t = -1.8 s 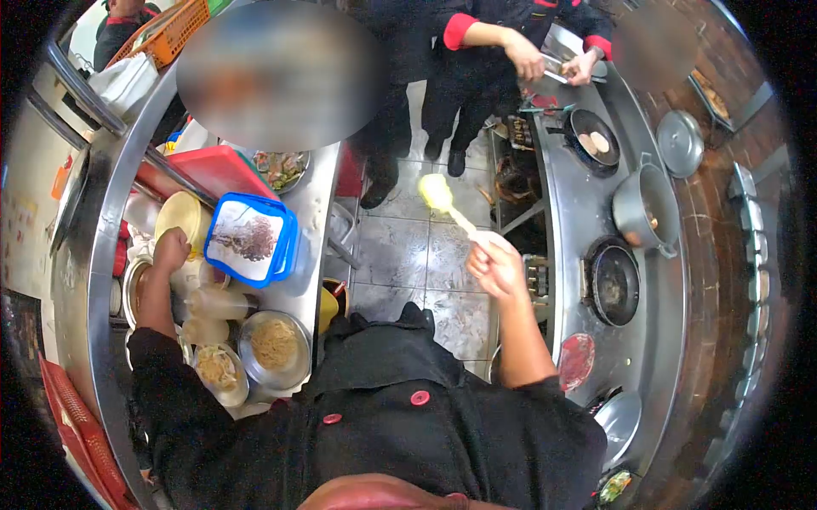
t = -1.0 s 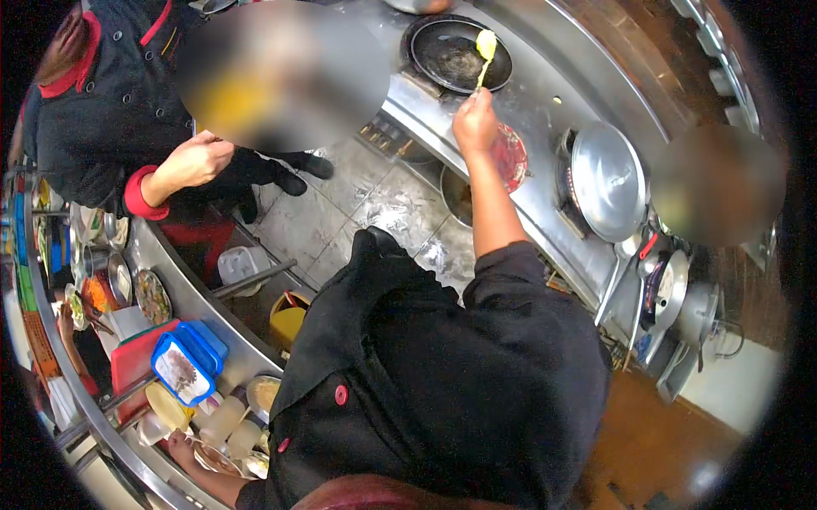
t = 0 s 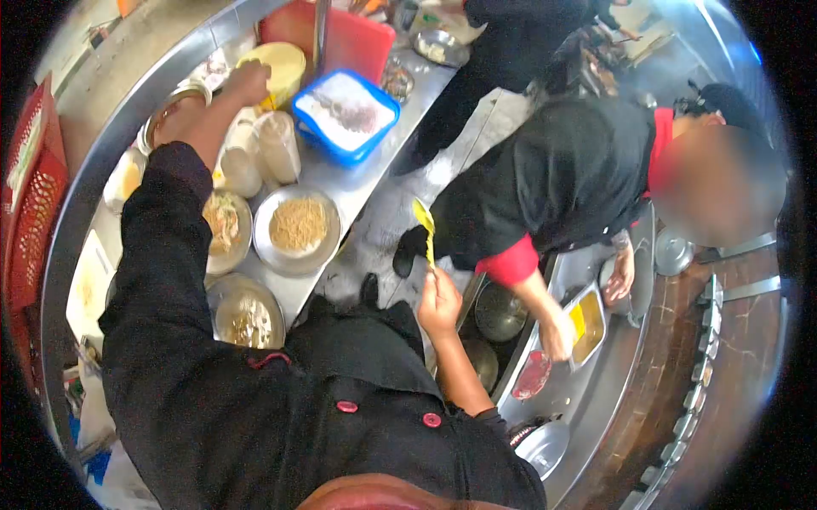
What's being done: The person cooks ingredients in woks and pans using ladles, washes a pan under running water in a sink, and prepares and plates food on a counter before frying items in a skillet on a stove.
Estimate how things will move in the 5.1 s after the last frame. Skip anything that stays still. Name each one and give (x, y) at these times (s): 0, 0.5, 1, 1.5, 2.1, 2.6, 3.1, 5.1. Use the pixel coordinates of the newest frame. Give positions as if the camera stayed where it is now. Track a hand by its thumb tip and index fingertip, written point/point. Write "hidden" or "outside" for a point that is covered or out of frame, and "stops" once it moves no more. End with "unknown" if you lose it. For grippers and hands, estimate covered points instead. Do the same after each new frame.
pale butter spoon: (428, 236) (317, 74) hidden hidden hidden hidden hidden hidden
round yellow tub lid: (272, 66) (272, 47) (271, 67) stops
left hand: (260, 83)/(263, 75) (250, 58)/(252, 54) (256, 79)/(260, 71) (284, 112)/(281, 107) (516, 191)/(514, 185) (559, 251)/(559, 249) (440, 259)/(438, 253) (430, 393)/(426, 389)
right hand: (430, 274)/(429, 267) (334, 95)/(338, 92) (379, 108)/(382, 100) (551, 275)/(546, 272) (559, 351)/(558, 351) (538, 342)/(537, 341) (386, 364)/(380, 365) (421, 489)/(420, 479)

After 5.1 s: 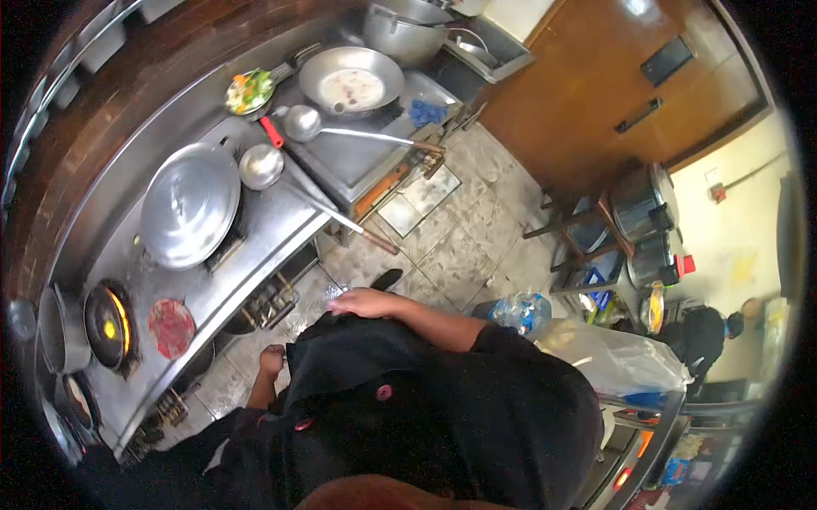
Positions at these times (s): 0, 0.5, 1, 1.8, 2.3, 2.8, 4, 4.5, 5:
left hand: (282, 344)/(286, 349) (359, 366)/(356, 370) (436, 320)/(436, 321) (495, 314)/(493, 313) (525, 230)/(522, 236) (551, 257)/(551, 255) (511, 304)/(507, 306) (450, 344)/(449, 346) (369, 395)/(369, 395)
right hand: (335, 306)/(330, 306) (358, 247)/(348, 257) (427, 317)/(422, 322) (519, 406)/(514, 412) (734, 141)/(758, 131) (731, 130)/(741, 124) unknown

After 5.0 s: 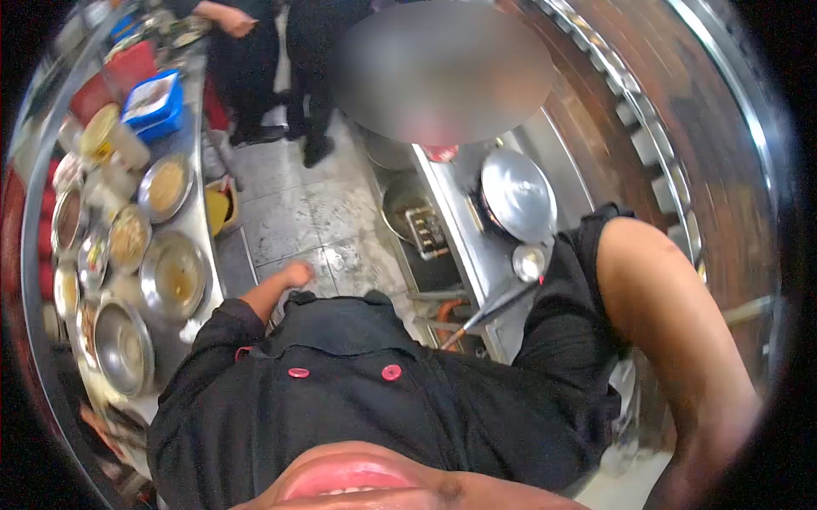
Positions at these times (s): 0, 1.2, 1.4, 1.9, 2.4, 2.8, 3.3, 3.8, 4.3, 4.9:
dark-handled spatula: hidden hidden hidden hidden hidden hidden hidden hidden (131, 35) (140, 15)

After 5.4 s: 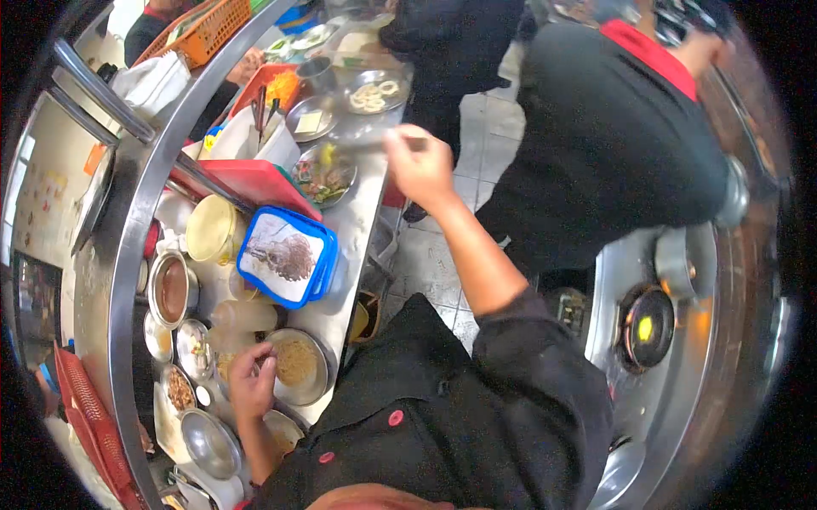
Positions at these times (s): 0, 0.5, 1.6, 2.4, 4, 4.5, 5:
dark-handled spatula: (364, 147) (523, 452) (669, 389) (673, 379) hidden (680, 392) (669, 389)
left hand: (269, 357)/(266, 345) (397, 400)/(404, 392) (385, 376)/(383, 373) (448, 341)/(440, 343) (448, 310)/(456, 310) (464, 303)/(462, 307) (480, 356)/(476, 357)
right hand: (397, 134)/(393, 136) (544, 433)/(540, 433) (666, 391)/(665, 386) (672, 388)/(670, 385) (667, 387)/(667, 388) (680, 401)/(679, 399) (669, 391)/(669, 386)

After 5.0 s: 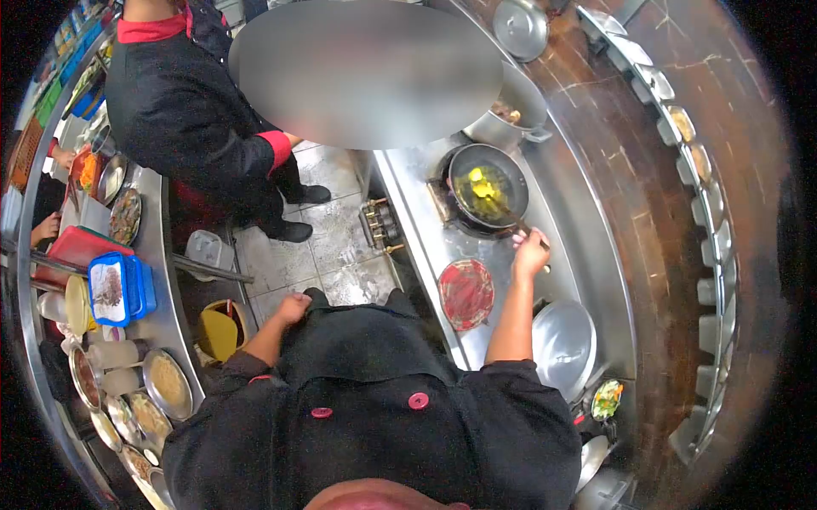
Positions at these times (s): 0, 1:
dark-handled spatula: (518, 224) (510, 247)
right hand: (536, 230)/(533, 225) (523, 259)/(520, 254)

